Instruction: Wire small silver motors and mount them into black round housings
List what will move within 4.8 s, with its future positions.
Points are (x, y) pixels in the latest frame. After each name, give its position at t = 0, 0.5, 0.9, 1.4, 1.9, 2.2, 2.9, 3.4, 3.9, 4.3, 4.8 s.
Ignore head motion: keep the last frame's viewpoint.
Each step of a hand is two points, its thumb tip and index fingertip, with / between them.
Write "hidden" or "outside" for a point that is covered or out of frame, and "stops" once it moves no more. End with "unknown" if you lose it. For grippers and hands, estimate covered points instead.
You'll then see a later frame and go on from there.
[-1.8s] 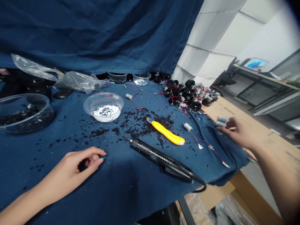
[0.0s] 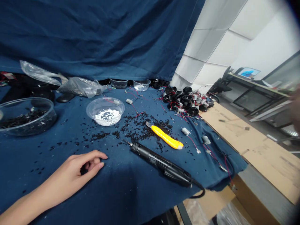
small silver motor with red and black wires: hidden hidden (115, 174) (115, 175) (108, 177) (111, 174) (114, 171) (110, 173) (115, 169) (122, 165) (113, 177)
left hand: (103, 165)/(105, 160) (102, 164)/(105, 162) (97, 123)/(99, 123) (106, 100)/(105, 101) (93, 104)/(94, 106) (115, 119)/(114, 116) (112, 121)/(110, 119) (109, 121)/(108, 120) (109, 120)/(107, 118) (108, 118)/(107, 118) (91, 181)/(91, 185)

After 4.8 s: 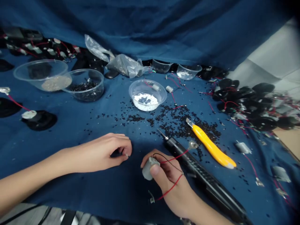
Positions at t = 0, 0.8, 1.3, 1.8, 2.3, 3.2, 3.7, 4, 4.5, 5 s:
small silver motor with red and black wires: (150, 168) (134, 163) (136, 165) (137, 168) (137, 165) (140, 166) (138, 165) (138, 165) (138, 164) (135, 159)
left hand: (124, 157)/(124, 162) (129, 166)/(125, 167) (130, 168)/(126, 169) (131, 165)/(127, 170) (131, 166)/(129, 170) (128, 167)/(126, 170) (129, 165)/(127, 168) (130, 165)/(127, 168) (128, 167)/(134, 160) (127, 163)/(135, 146)
right hand: (148, 162)/(143, 169) (128, 173)/(130, 159) (128, 173)/(131, 164) (128, 174)/(131, 164) (127, 171)/(133, 164) (134, 169)/(140, 171) (130, 166)/(137, 170) (131, 166)/(135, 171) (128, 165)/(138, 169) (134, 165)/(138, 162)

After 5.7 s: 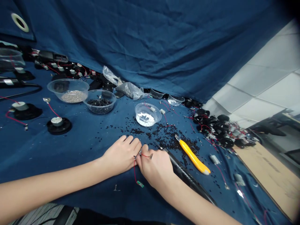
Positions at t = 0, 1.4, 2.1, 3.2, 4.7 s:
small silver motor with red and black wires: (140, 153) (150, 154) (139, 154) stops
left hand: (138, 154)/(138, 148) (145, 156)/(141, 152) (143, 155)/(134, 156) (144, 156)/(133, 157) (142, 157)/(138, 158)
right hand: (142, 153)/(145, 157) (143, 158)/(150, 158) (139, 156)/(142, 155) (145, 150)/(144, 153) (143, 149)/(142, 151)

